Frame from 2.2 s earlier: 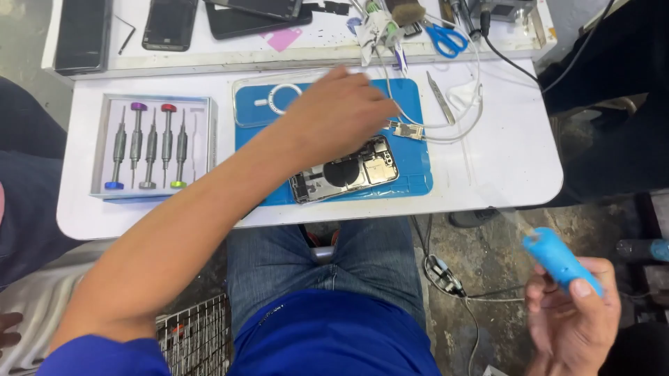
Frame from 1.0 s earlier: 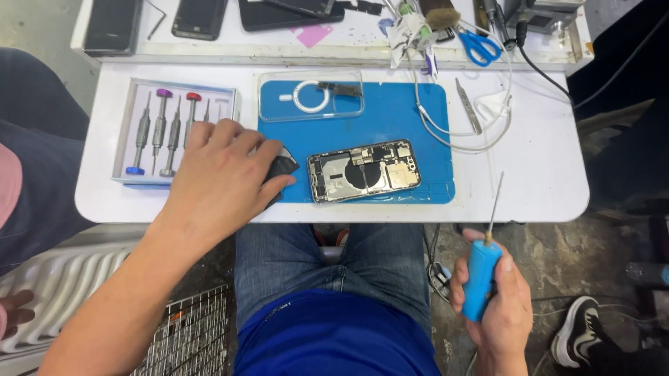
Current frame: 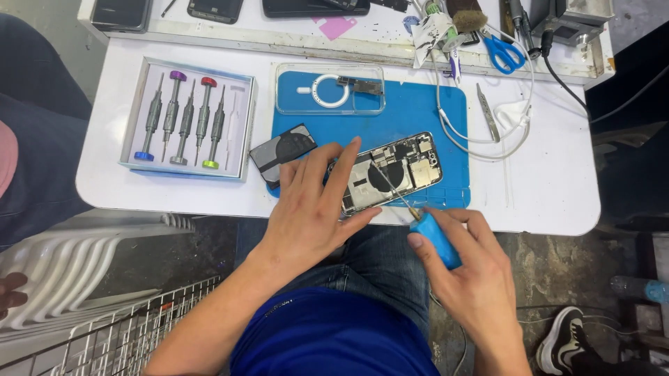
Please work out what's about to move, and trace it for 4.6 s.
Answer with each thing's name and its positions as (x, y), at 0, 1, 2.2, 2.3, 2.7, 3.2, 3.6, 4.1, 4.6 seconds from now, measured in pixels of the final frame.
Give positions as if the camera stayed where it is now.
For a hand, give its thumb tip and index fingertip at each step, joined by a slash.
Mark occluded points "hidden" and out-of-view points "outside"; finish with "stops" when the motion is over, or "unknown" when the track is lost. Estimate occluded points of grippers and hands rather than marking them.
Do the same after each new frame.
blue rotary tool with thin metal shaft: (435, 239) (377, 310) (308, 301) (310, 300) (323, 309) (325, 311) (330, 312) (324, 312) (322, 313)
crumpled white cloth: (433, 33) (433, 33) (435, 32) (440, 29) (440, 29) (455, 41) (465, 48) (477, 56) outside
white charging cable: (489, 158) (489, 158) (489, 158) (489, 158) (483, 145) (488, 144) (487, 144) (487, 156) (500, 159)
thin metal blade: hidden hidden (398, 4) (398, 4) (398, 4) (398, 4) (398, 4) outside hidden
left hand: (381, 207)/(358, 145) (349, 248)/(364, 250) (300, 242)/(326, 247) (307, 240)/(332, 247) (333, 248)/(359, 236) (340, 251)/(357, 208) (349, 256)/(369, 216) (342, 258)/(362, 222) (341, 258)/(361, 225)
right hand: (416, 238)/(424, 211) (388, 307)/(355, 285) (441, 6)/(459, 12) (448, 5)/(454, 8) outside outside (424, 13)/(423, 15) (448, 20)/(461, 22) (520, 2)/(556, 9)

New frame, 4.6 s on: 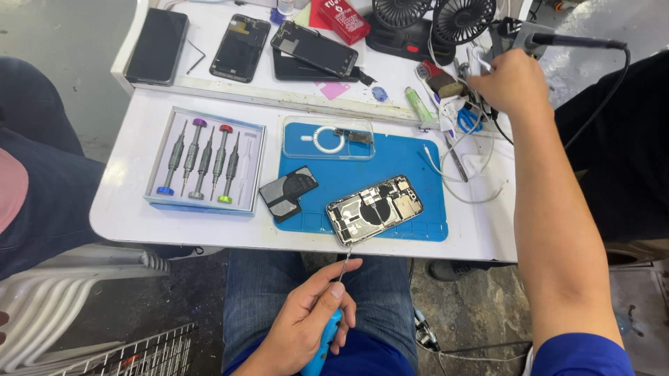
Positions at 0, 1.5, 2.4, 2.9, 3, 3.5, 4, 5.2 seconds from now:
blue rotary tool with thin metal shaft: (324, 343) (322, 337) (320, 333) (323, 332) (325, 330) (338, 327) (350, 319) (352, 313)
crumpled white cloth: (479, 65) hidden hidden (447, 111) stops
thin metal blade: hidden hidden (389, 64) (398, 206) (376, 256) (371, 270) (375, 265) (394, 265)
left hand: (341, 288)/(357, 258) (337, 285)/(355, 258) (332, 282)/(350, 259) (336, 276)/(348, 254) (340, 277)/(348, 272) (355, 283)/(359, 287) (363, 286)/(363, 291) (376, 293)/(373, 300)
right hand: (472, 83)/(498, 91) (386, 91)/(389, 88) (381, 73)/(401, 82) (411, 221)/(396, 206) (384, 271)/(378, 258) (381, 281)/(364, 268) (386, 276)/(374, 271) (407, 274)/(392, 267)

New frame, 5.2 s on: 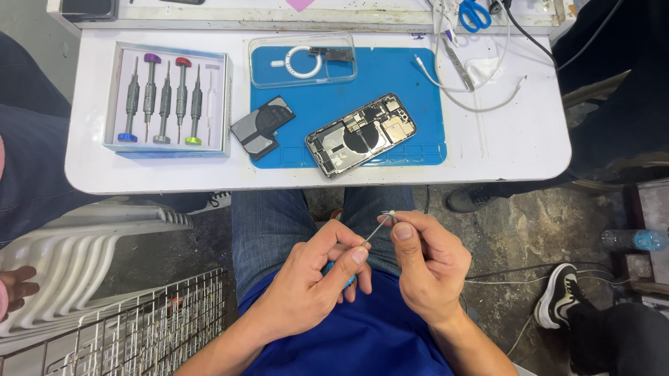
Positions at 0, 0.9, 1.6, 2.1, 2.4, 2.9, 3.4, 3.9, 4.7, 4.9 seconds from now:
blue rotary tool with thin metal shaft: (339, 275) (305, 266) (198, 300) (185, 305) (177, 309) (301, 274) (386, 270) (369, 278) (372, 272) (373, 267)
thin metal blade: (386, 218) hidden (415, 90) outside outside hidden hidden hidden hidden hidden
left hand: (364, 252)/(364, 258) (349, 250)/(352, 249) (214, 289)/(216, 289) (196, 307)/(198, 314) (191, 284)/(194, 289) (236, 258)/(252, 261) (221, 301)/(224, 309) (214, 335)/(213, 294) (203, 277)/(206, 279) (207, 258)/(219, 241)
right hand: (402, 228)/(387, 220) (366, 256)/(357, 249) (423, 108)/(407, 91) outside outside/(416, 10) (300, 295)/(284, 231) (368, 281)/(365, 261) (350, 291)/(346, 268) (356, 284)/(350, 260) (372, 261)/(354, 253)

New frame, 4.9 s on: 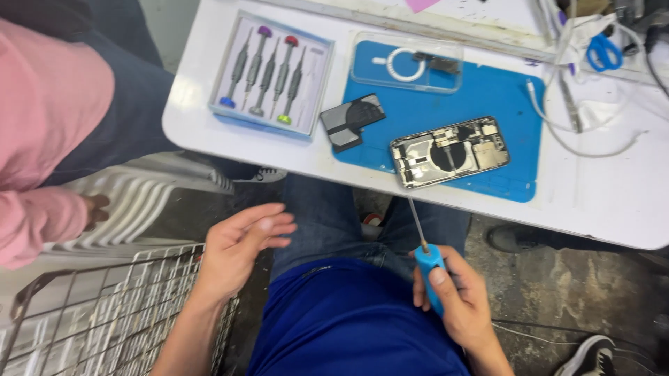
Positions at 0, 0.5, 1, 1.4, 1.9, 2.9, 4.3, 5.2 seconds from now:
blue rotary tool with thin metal shaft: (432, 276) (481, 271) (498, 234) (497, 230) (495, 228) (498, 228) (503, 242) (494, 226)
opened phone chassis: (448, 153) (448, 153) (465, 152) (462, 150) (462, 150) (470, 149) stops
left hand: (271, 221)/(282, 208) (440, 209)/(434, 144) (448, 187)/(449, 123) (447, 188)/(437, 130) (447, 188)/(438, 125) (452, 187)/(444, 125) (447, 185)/(443, 124) (445, 184)/(441, 125)
right hand: (435, 269)/(412, 256) (485, 264)/(462, 248) (476, 231)/(491, 206) (475, 226)/(492, 201) (475, 224)/(491, 200) (477, 224)/(493, 200) (486, 240)/(499, 211) (476, 221)/(489, 201)

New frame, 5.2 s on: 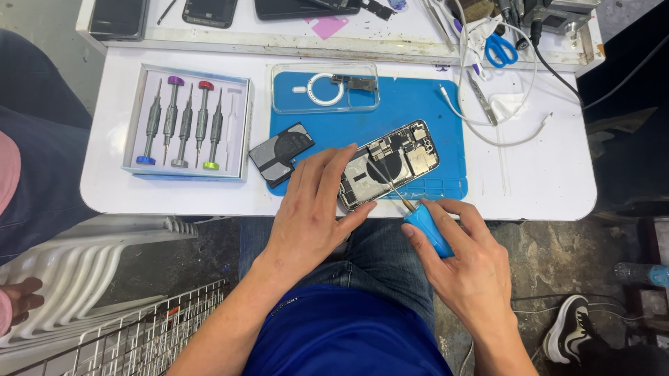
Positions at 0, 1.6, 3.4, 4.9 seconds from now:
blue rotary tool with thin metal shaft: (428, 230) (423, 230) (406, 286) (450, 225)
left hand: (374, 201)/(353, 149) (376, 203)/(357, 151) (279, 272)/(295, 288) (314, 233)/(313, 214)
right hand: (410, 229)/(419, 207) (405, 232)/(414, 206) (422, 277)/(381, 272) (431, 229)/(438, 208)

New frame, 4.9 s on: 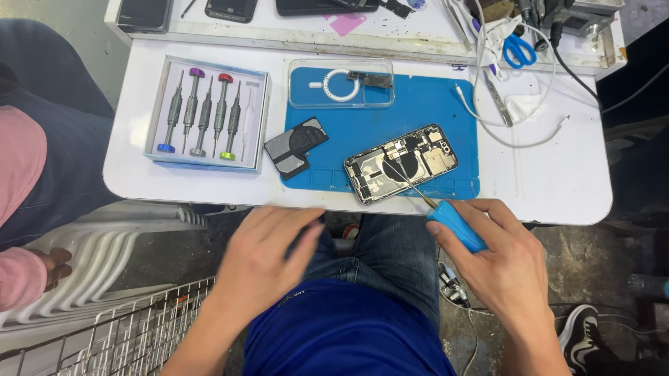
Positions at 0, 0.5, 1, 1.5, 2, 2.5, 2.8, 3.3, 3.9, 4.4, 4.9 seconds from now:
blue rotary tool with thin metal shaft: (456, 227) (453, 225) (450, 225) (452, 229) (452, 236) (454, 250) (475, 266) (477, 256) (394, 309) (396, 319) (407, 322)
left hand: (317, 228)/(317, 209) (396, 199)/(372, 143) (395, 197)/(374, 139) (395, 197)/(374, 140) (394, 196)/(372, 140) (392, 195)/(369, 142) (391, 196)/(367, 142) (392, 206)/(371, 148) (356, 236)/(368, 241) (353, 247)/(370, 252) (260, 271)/(272, 283)
right hand: (435, 230)/(444, 209) (432, 227)/(442, 206) (431, 227)/(443, 205) (433, 231)/(445, 211) (433, 238)/(443, 214) (436, 251)/(445, 222) (451, 263)/(460, 239) (461, 258)/(464, 233) (410, 300)/(363, 294) (413, 308)/(363, 314) (425, 308)/(376, 314)

